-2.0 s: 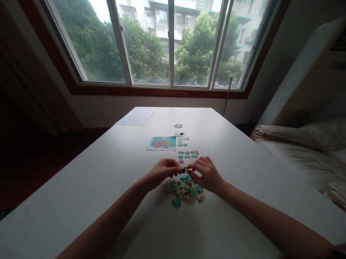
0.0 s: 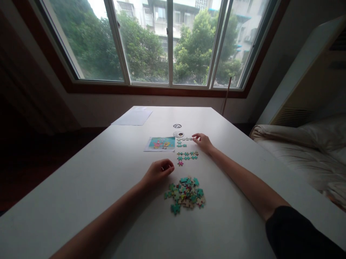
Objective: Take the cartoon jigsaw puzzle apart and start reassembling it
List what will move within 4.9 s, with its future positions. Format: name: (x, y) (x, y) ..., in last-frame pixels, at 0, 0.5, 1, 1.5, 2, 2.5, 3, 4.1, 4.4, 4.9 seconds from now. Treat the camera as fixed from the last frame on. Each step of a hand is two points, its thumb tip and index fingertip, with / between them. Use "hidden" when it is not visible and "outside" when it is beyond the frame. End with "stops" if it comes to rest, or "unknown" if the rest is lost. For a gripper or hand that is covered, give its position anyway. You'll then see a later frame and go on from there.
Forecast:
pale green jigsaw piece: hidden hidden hidden (185, 187) (191, 187) (195, 167) (201, 145) (196, 140) stops
left hand: (174, 168)/(173, 171) (173, 201)/(177, 195) (175, 193)/(177, 189) (182, 184)/(180, 185) (186, 185)/(187, 185) (178, 173)/(180, 171) (174, 173)/(177, 174) (172, 173)/(175, 173) (171, 172)/(174, 173) (177, 198)/(176, 195)
right hand: (193, 140)/(192, 138) (195, 172)/(192, 172) (193, 181)/(191, 182) (189, 187)/(189, 187) (188, 191)/(190, 189) (196, 167)/(196, 170) (202, 145)/(203, 147) (197, 139)/(196, 138) stops

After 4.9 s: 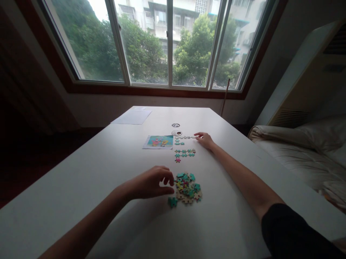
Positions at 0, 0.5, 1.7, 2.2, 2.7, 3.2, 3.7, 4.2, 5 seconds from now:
teal jigsaw piece: (172, 201) (174, 200) (179, 167) (193, 147) (190, 142) (189, 144) (186, 143) stops
green jigsaw piece: hidden hidden (172, 200) (172, 200) (172, 200) (172, 200) (172, 200) (172, 198) (177, 176)
left hand: (173, 190)/(171, 188) (171, 205)/(172, 201) (180, 169)/(176, 173) (172, 178)/(171, 180) (170, 199)/(171, 196) (167, 202)/(171, 200) (167, 204)/(171, 201) (166, 202)/(168, 200) (175, 176)/(172, 176)
right hand: (196, 138)/(194, 136) (193, 155)/(190, 154) (183, 169)/(183, 171) (196, 150)/(195, 153) (192, 143)/(193, 146) (190, 145)/(189, 143) (188, 144)/(188, 143) (191, 148)/(189, 148) (181, 175)/(181, 177)

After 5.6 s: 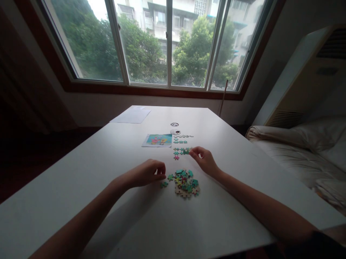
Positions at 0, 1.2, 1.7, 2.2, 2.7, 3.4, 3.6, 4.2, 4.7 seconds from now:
green jigsaw piece: (187, 150) (181, 138) stops
green jigsaw piece: (164, 184) (164, 184) (159, 185) (163, 179) (177, 166) (186, 151) (190, 138) (189, 139) (185, 139)
left hand: (165, 177)/(162, 178) (158, 185)/(159, 184) (155, 186)/(157, 185) (161, 182)/(164, 179) (178, 170)/(176, 169) (171, 177)/(174, 174) (168, 176)/(172, 175) (166, 175)/(170, 174) (165, 175)/(169, 174)
right hand: (190, 152)/(190, 155) (182, 139)/(184, 139) (183, 137)/(184, 139) (185, 163)/(186, 164) (179, 172)/(179, 173) (188, 154)/(188, 157) (191, 141)/(191, 143) (190, 140)/(190, 139) (186, 139)/(187, 139)

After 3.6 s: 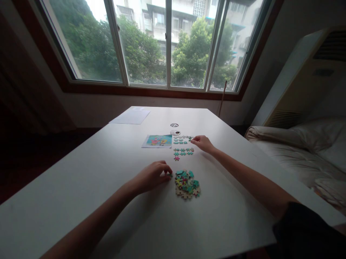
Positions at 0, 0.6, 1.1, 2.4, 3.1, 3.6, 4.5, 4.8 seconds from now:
green jigsaw piece: hidden hidden hidden (166, 176) (164, 176) (178, 165) (191, 151) (192, 140)
left hand: (170, 177)/(173, 176) (167, 176)/(171, 175) (166, 177)/(170, 176) (162, 178)/(166, 176) (161, 180)/(163, 178) (179, 167)/(178, 167) (172, 169)/(173, 170) (174, 174)/(180, 172)
right hand: (191, 142)/(192, 144) (190, 141)/(191, 140) (187, 140)/(187, 140) (185, 134)/(184, 134) (188, 164)/(186, 165) (184, 172)/(183, 172) (195, 151)/(194, 154) (195, 140)/(195, 142)

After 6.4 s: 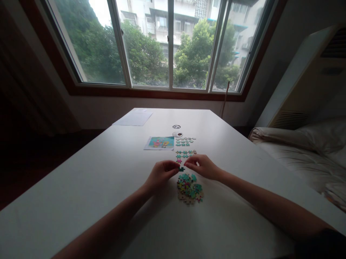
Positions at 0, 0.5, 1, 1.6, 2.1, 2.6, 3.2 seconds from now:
teal jigsaw edge piece: (182, 169) (184, 169) (197, 152) (195, 145) (192, 144) stops
left hand: (180, 170)/(180, 167) (182, 171)/(182, 168) (175, 170)/(177, 168) (173, 171)/(176, 172) (173, 172)/(176, 173) (172, 172)/(176, 172) (178, 174)/(185, 171)
right hand: (187, 164)/(186, 165) (188, 169)/(188, 171) (201, 153)/(202, 156) (198, 145)/(199, 146) (194, 145)/(194, 144) (195, 144)/(195, 143) (195, 182)/(191, 175)

